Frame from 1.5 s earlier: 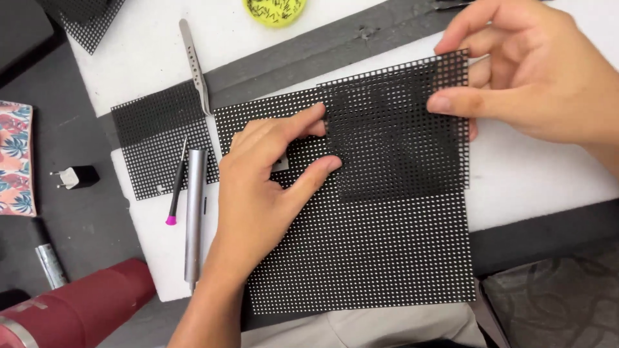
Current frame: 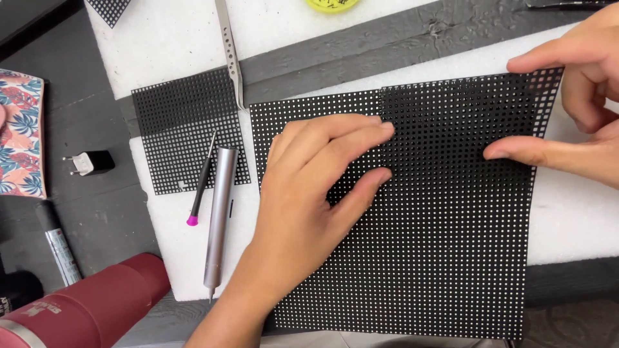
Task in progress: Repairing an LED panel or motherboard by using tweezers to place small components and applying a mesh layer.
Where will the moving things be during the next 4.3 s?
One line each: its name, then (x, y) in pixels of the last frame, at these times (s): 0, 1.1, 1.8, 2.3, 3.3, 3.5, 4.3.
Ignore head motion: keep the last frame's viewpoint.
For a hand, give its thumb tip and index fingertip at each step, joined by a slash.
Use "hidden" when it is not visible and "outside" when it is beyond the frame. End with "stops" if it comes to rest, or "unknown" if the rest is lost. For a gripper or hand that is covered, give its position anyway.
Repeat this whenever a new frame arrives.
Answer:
black plastic mesh square: (460, 145) (456, 157) stops
left hand: (389, 171)/(392, 134) (406, 205)/(409, 158) (422, 210)/(429, 141) (392, 226)/(397, 119) (385, 231)/(387, 135) (387, 231)/(389, 137) (390, 227)/(389, 144)
right hand: (490, 155)/(517, 57) (511, 121)/(509, 69) (581, 64)/(537, 68) (519, 83)/(518, 63) (443, 270)/(409, 221) (442, 269)/(405, 222) (457, 264)/(414, 207)

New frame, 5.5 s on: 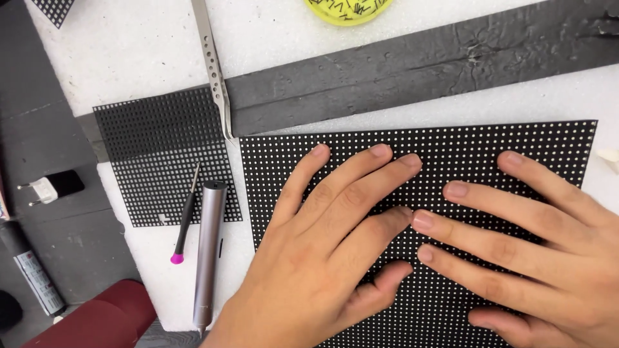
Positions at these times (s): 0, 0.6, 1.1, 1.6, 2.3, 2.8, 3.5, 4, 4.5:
left hand: (413, 256)/(408, 217) (413, 255)/(388, 254) (413, 247)/(401, 248) (419, 255)/(404, 256) (459, 287)/(441, 256) (457, 302)/(458, 240) (205, 294)/(173, 266) (226, 269)/(228, 252) outside/(247, 334)
right hand: (477, 332)/(419, 250) (470, 334)/(421, 250) (473, 346)/(424, 251) (582, 314)/(515, 237) outside unknown

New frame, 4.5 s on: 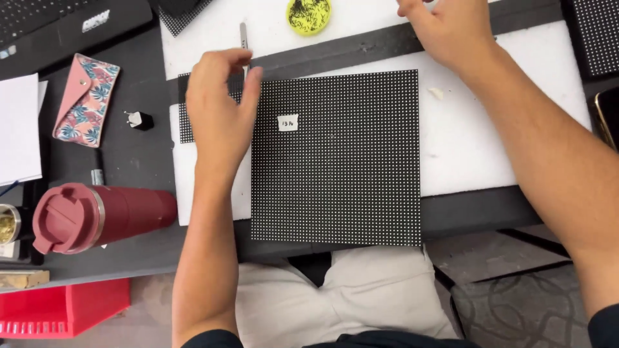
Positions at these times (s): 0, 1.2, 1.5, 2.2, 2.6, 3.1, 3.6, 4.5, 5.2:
yellow lid holding tiny screws: (308, 14) (311, 10) (343, 22) (341, 33) (344, 33) (344, 31) (348, 32) (345, 36) (344, 37)
left hand: (254, 69)/(250, 56) (319, 32)/outside (347, 51)/outside (329, 32)/(330, 27) (336, 29)/(331, 28) (326, 23)/(330, 19) (332, 16)/(348, 3) (322, 63)/(340, 21) (317, 63)/(355, 10)
right hand: (405, 1)/(403, 13) (377, 19)/(380, 17) (368, 29)/(372, 5) (375, 19)/(370, 20) (368, 19)/(370, 22) outside outside (348, 7)/(357, 7) (346, 15)/(383, 32)

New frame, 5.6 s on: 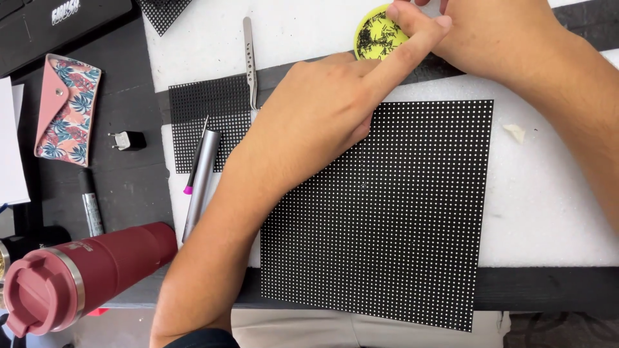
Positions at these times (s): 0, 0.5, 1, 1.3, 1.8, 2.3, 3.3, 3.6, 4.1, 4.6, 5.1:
yellow lid holding tiny screws: (388, 39) (388, 38) (385, 38) (380, 40) (378, 48) (385, 44) (395, 36) (399, 37) (404, 38) stops
left hand: (346, 98)/(436, 28) (350, 94)/(429, 22) (358, 52)/(359, 31) (360, 60)/(356, 41) (368, 38)/(354, 35) (371, 31)/(380, 26) (403, 47)/(417, 18) (393, 25)/(382, 0) (391, 19)/outside (398, 6)/outside (395, 7)/outside
right hand: (396, 9)/(417, 17) (397, 9)/(408, 10) (398, 1)/(433, 20) (398, 0)/(418, 20) (392, 9)/(398, 17) (399, 7)/(404, 11) outside/(421, 2) (415, 2)/outside (388, 22)/(406, 22) (393, 15)/(404, 7) (393, 15)/(403, 4)

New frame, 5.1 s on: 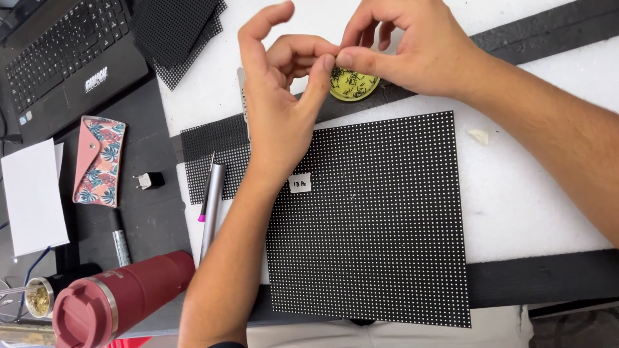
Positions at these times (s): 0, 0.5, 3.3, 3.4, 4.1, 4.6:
yellow lid holding tiny screws: (352, 73) (352, 73) hidden (357, 79) (346, 88) (346, 89)
left hand: (328, 57)/(291, 14) (353, 124)/(361, 82) (346, 97)/(353, 81) (343, 88)/(346, 80) (342, 82)/(335, 85) (330, 81)/(337, 73)
right hand: (339, 58)/(346, 49) (360, 28)/(393, 41) unknown

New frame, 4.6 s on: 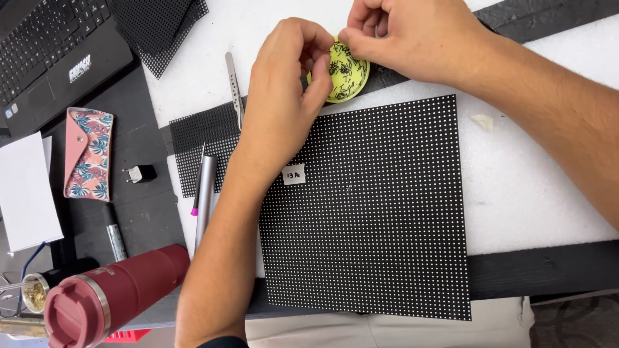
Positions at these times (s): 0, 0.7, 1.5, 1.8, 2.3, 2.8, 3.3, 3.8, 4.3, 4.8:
left hand: (320, 62)/(327, 51) (329, 58)/(315, 28) (387, 109)/(392, 85) (390, 103)/(394, 87) (390, 101)/(411, 85) (377, 109)/(418, 70) (377, 112)/(410, 73) (368, 115)/(409, 69) (343, 74)/(343, 49) (346, 72)/(336, 74)
right hand: (346, 39)/(354, 43) (354, 34)/(365, 39) (361, 35)/(368, 40) (362, 35)/(367, 43) (360, 36)/(366, 41) (360, 36)/(367, 42) (359, 37)/(366, 42) (360, 37)/(365, 43) (354, 39)/(362, 42) (350, 49)/(357, 52)

